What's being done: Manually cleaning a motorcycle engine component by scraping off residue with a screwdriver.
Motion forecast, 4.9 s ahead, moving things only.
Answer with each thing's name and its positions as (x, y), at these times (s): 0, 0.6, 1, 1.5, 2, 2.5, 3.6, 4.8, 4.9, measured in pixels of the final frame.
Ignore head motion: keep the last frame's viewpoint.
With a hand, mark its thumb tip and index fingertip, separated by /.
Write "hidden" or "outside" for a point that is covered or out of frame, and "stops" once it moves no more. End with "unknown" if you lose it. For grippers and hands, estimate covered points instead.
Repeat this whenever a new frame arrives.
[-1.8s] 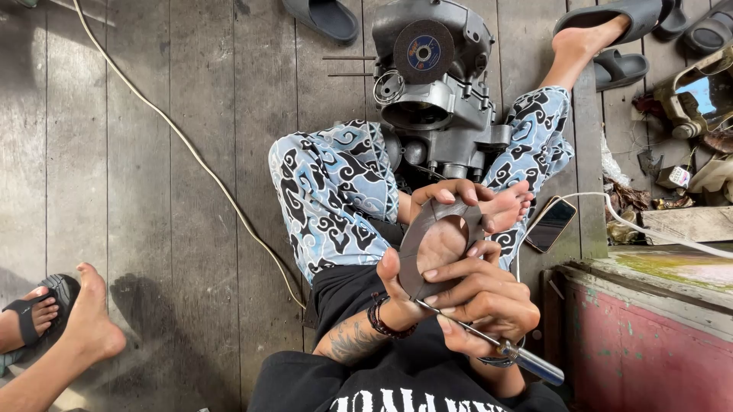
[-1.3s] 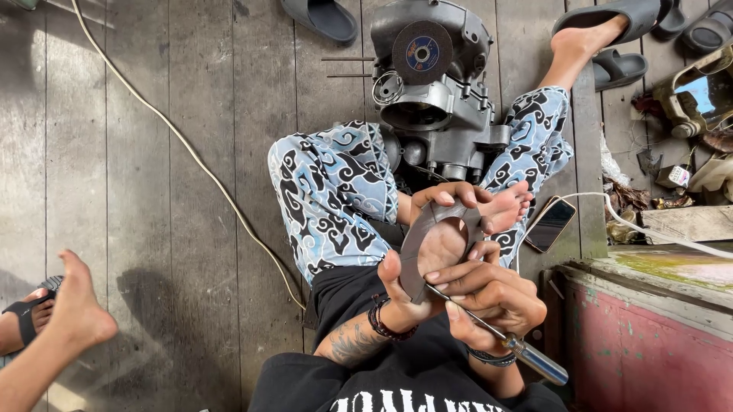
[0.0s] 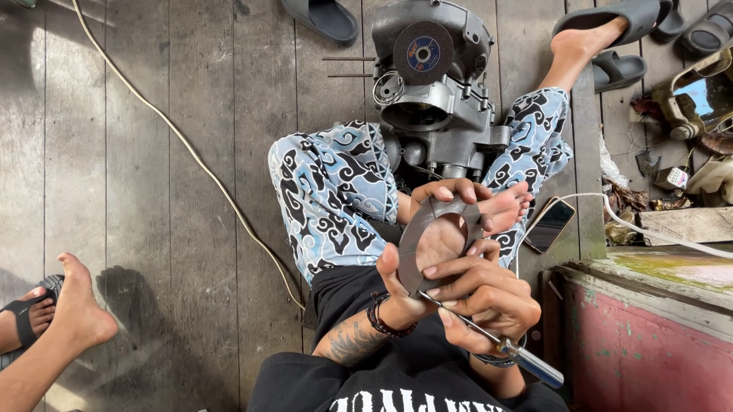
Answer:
left hand: (384, 238)/(448, 202) (391, 247)/(451, 203) (393, 256)/(448, 204) stops

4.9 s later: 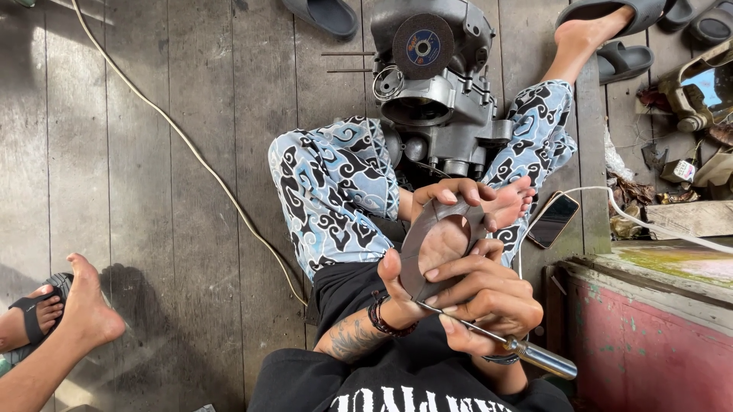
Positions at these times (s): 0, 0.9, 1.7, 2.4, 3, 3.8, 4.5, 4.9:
dark gray grooved flat ring: (442, 248) (443, 248) (460, 231) (452, 227) (454, 226) (454, 235) (430, 229) (441, 226)
screwdriver with translucent handle: (504, 341) (506, 339) (558, 287) (509, 303) (500, 328) (492, 341) (483, 321) (492, 312)
left hand: (393, 256)/(452, 204) (390, 259)/(447, 206) (426, 181)/(515, 185) (397, 238)/(475, 148) (420, 237)/(484, 147) (440, 267)/(488, 167) (417, 262)/(450, 170) (428, 252)/(468, 164)
right hand: (439, 321)/(463, 327) (445, 306)/(470, 321) (521, 269)/(519, 261) (482, 271)/(486, 270) (460, 288)/(468, 290) (451, 302)/(466, 305) (434, 293)/(450, 299) (445, 284)/(459, 290)

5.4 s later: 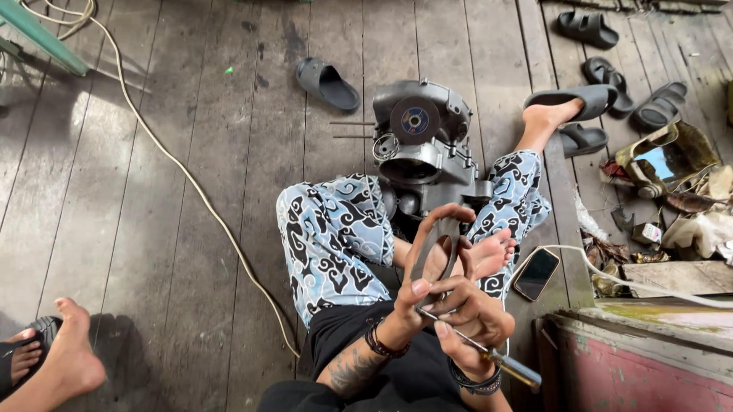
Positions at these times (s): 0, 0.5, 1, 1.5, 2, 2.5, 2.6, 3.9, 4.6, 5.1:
screwdriver with translucent handle: (484, 351) (486, 360) (486, 359) (487, 362) (487, 359) (482, 362) (483, 366) (482, 347) stops
left hand: (427, 285)/(458, 211) (429, 294)/(456, 216) (434, 292)/(463, 218) (433, 295)/(466, 222) (431, 293)/(463, 219) (430, 293)/(461, 219) (433, 292)/(465, 221) (403, 228)/(438, 190) (409, 236)/(449, 217) (408, 236)/(445, 218)
right hand: (439, 326)/(456, 333) (441, 330)/(458, 338) (443, 333)/(459, 340) (443, 330)/(460, 338) (442, 333)/(458, 342) (442, 330)/(456, 336) (440, 338)/(456, 343) (434, 313)/(446, 317) (432, 326)/(447, 328) (434, 320)/(448, 323)

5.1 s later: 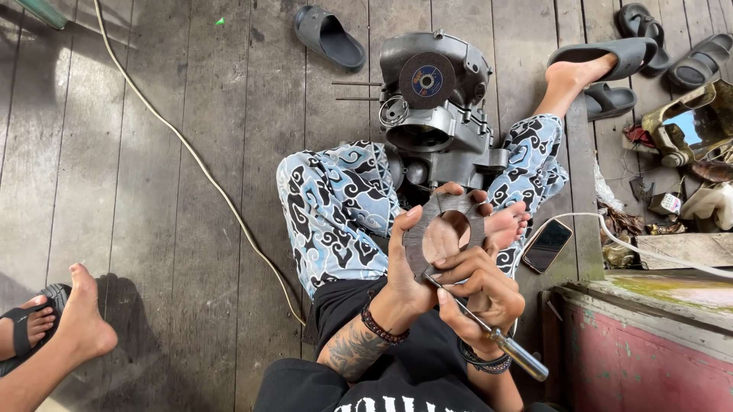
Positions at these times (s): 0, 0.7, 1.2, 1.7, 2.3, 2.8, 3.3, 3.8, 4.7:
dark gray grooved flat ring: (444, 237) (441, 239) (442, 240) (443, 244) (449, 252) (449, 273) (452, 281) stops
screwdriver with translucent handle: (489, 330) (486, 337) (488, 338) (491, 333) (540, 328) (533, 330) (521, 333) (513, 337) (516, 331)
left hand: (415, 210)/(456, 190) (410, 216)/(451, 195) (408, 217)/(449, 197) (411, 221)/(454, 195) (411, 227)/(482, 202) (407, 262)/(471, 221) (413, 284)/(472, 229) (407, 282)/(466, 228) (414, 294)/(476, 237)
right hand: (439, 297)/(454, 301) (435, 306)/(458, 312) (433, 311)/(452, 315) (437, 311)/(451, 312) (512, 283)/(520, 286) (489, 273)/(505, 283) (491, 263)/(505, 283) (477, 271)/(492, 289) (487, 270)/(501, 286)

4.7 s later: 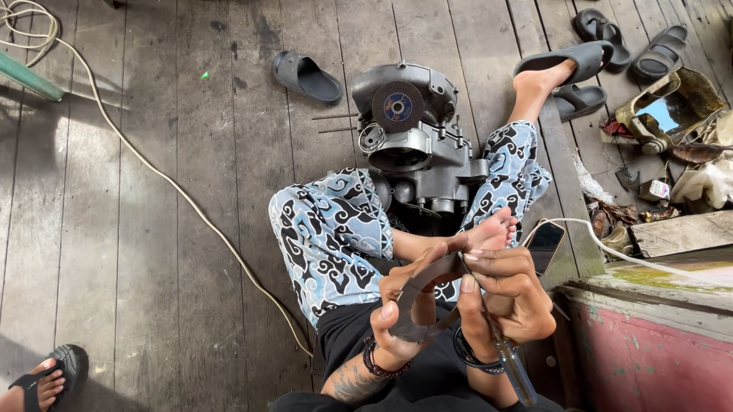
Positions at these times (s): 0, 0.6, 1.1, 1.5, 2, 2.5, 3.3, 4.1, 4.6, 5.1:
dark gray grooved flat ring: (428, 296) (426, 294) (427, 296) (424, 296) (423, 296) (415, 282) (432, 292) (421, 297) stops
screwdriver with translucent handle: (499, 335) (499, 339) (496, 335) (493, 339) (486, 329) (517, 333) (507, 332) (512, 335) (511, 338) (510, 342)
left hand: (396, 311)/(448, 249) (394, 309)/(443, 247) (394, 312)/(449, 250) (392, 311)/(444, 250) (389, 308)/(439, 248) (364, 287)/(411, 229) (449, 322)/(432, 219) (412, 341)/(432, 242) (410, 341)/(434, 244) (411, 347)/(436, 254)
right hand: (465, 279)/(480, 293) (460, 279)/(475, 292) (466, 277)/(478, 290) (457, 280)/(472, 291) (460, 275)/(474, 286) (478, 287)/(489, 292) (479, 283)/(487, 287) (472, 297)/(484, 305) (473, 297)/(486, 306) (470, 302)/(483, 311)

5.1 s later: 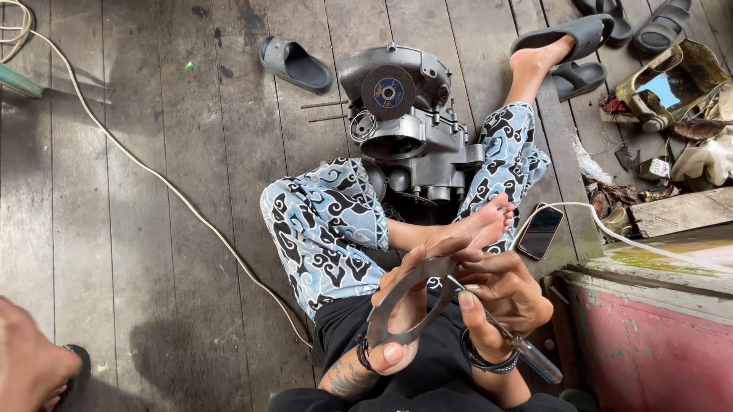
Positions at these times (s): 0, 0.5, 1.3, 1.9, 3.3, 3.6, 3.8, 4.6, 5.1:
screwdriver with translucent handle: (507, 335) (502, 336) (508, 332) (508, 330) (505, 320) (513, 324) (518, 323) (501, 323) (503, 329)
left hand: (402, 349)/(426, 252) (402, 348)/(422, 251) (404, 346)/(433, 248) (403, 341)/(432, 243) (399, 347)/(413, 244) (404, 337)/(452, 227) (405, 334)/(450, 225) (394, 340)/(400, 245) (392, 345)/(406, 246)
right hand: (466, 295)/(480, 304) (463, 295)/(478, 302) (477, 285)/(486, 298) (481, 281)/(491, 296) (466, 284)/(469, 282) (481, 283)/(488, 282) (486, 292)/(493, 279) (457, 290)/(470, 282) (458, 293)/(472, 294)

